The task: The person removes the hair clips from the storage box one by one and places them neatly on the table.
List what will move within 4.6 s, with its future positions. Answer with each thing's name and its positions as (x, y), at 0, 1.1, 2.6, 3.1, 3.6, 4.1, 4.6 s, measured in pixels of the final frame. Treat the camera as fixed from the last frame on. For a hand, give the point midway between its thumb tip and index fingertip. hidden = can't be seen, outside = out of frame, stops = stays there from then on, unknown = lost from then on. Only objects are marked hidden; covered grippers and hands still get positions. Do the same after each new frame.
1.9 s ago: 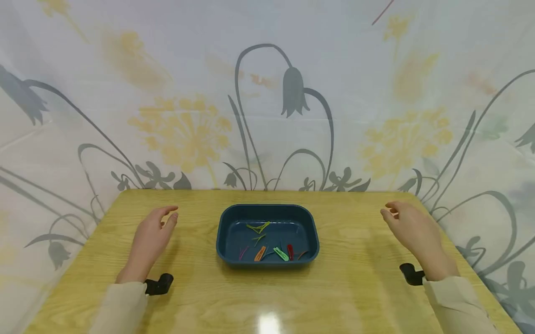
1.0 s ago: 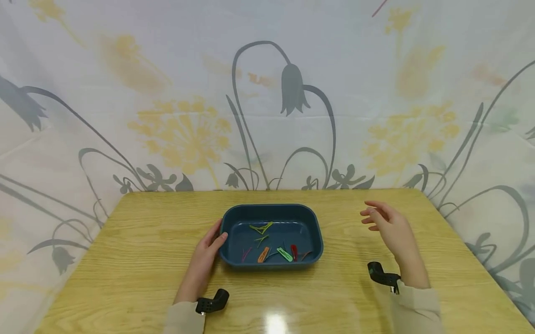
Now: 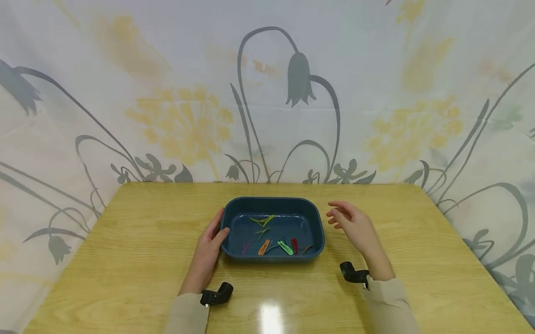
right hand: (331, 207) (312, 212) (280, 223) (275, 233) (273, 243) stops

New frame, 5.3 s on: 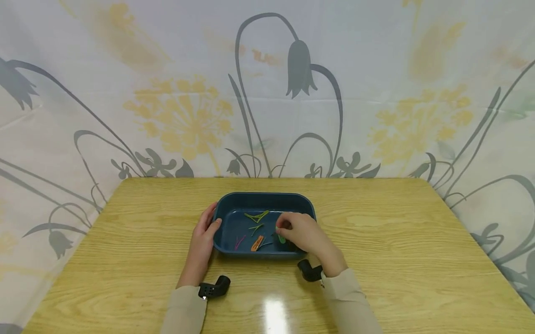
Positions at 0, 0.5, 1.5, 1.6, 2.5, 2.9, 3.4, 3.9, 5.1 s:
light green hair clip: (282, 238) (285, 226) (299, 214) (301, 215) (317, 211) (324, 212) (330, 214) (329, 221) (333, 222)
right hand: (278, 230) (283, 221) (298, 210) (300, 210) (317, 204) (322, 204) (330, 208) (330, 216) (334, 218)

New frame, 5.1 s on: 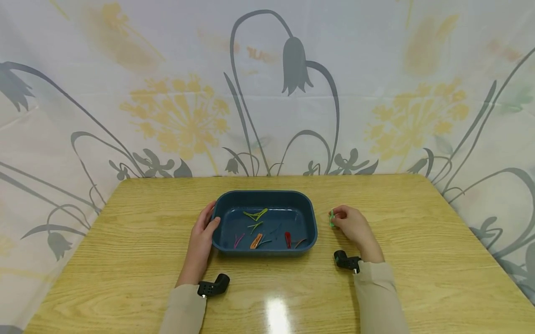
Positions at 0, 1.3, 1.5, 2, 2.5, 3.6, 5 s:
right hand: (333, 215) (335, 208) (333, 204) (323, 201) (314, 199) (288, 207) (265, 233)

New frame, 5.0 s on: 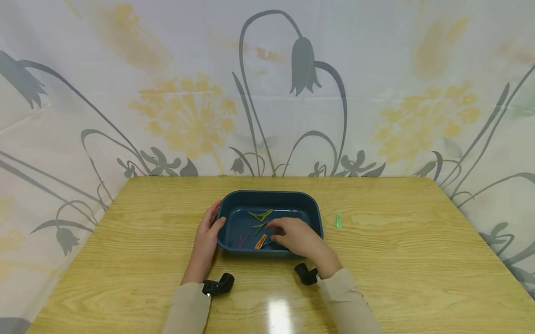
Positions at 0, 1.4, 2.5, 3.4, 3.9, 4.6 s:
light blue hair clip: (270, 242) (269, 243) (271, 237) (283, 222) (295, 213) (309, 202)
right hand: (270, 234) (272, 242) (276, 235) (286, 222) (299, 215) (312, 205)

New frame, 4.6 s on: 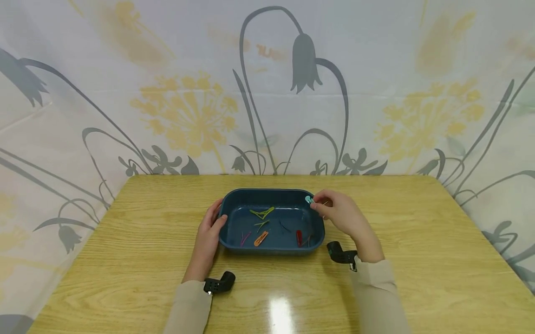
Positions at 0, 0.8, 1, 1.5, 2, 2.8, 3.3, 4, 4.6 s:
light blue hair clip: (310, 200) (324, 197) (328, 199) (336, 200) (344, 203) (349, 214) (349, 216) stops
right hand: (313, 204) (326, 199) (330, 201) (337, 202) (345, 202) (350, 212) (350, 215) (351, 212) (353, 205)

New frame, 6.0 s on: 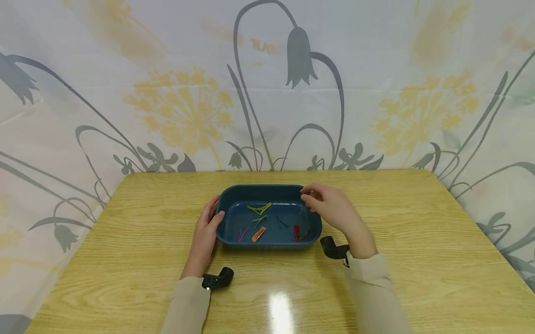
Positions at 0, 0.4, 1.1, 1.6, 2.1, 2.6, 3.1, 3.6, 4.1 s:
right hand: (302, 195) (284, 207) (265, 222) (261, 225) (262, 228) (262, 233) (261, 234) (260, 238) (265, 235)

